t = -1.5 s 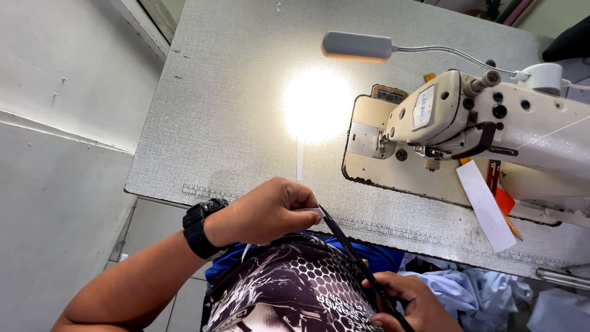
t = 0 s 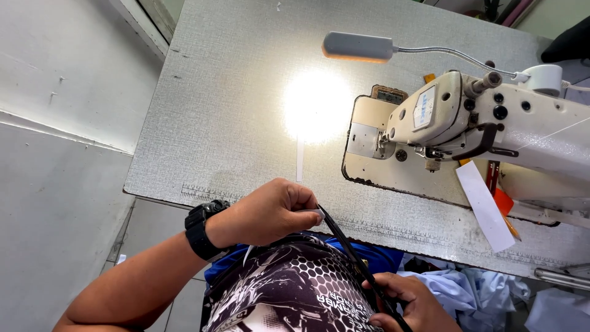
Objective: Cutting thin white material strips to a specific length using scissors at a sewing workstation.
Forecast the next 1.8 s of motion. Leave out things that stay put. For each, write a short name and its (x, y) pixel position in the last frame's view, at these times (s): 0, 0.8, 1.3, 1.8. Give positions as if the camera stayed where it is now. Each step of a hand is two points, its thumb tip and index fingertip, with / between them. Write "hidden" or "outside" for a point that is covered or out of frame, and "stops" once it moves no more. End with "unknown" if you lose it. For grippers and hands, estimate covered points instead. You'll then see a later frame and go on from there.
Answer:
black scissors: (361, 266) (360, 266) (366, 244) (369, 251)
thin white material strip: (313, 212) (313, 213) (321, 174) (319, 170)
left hand: (322, 218)/(303, 228) (322, 218)/(304, 230) (326, 183)/(316, 195) (322, 179)/(311, 193)
right hand: (370, 315)/(367, 280) (366, 315)/(365, 286) (361, 287)/(361, 269) (370, 294)/(370, 272)

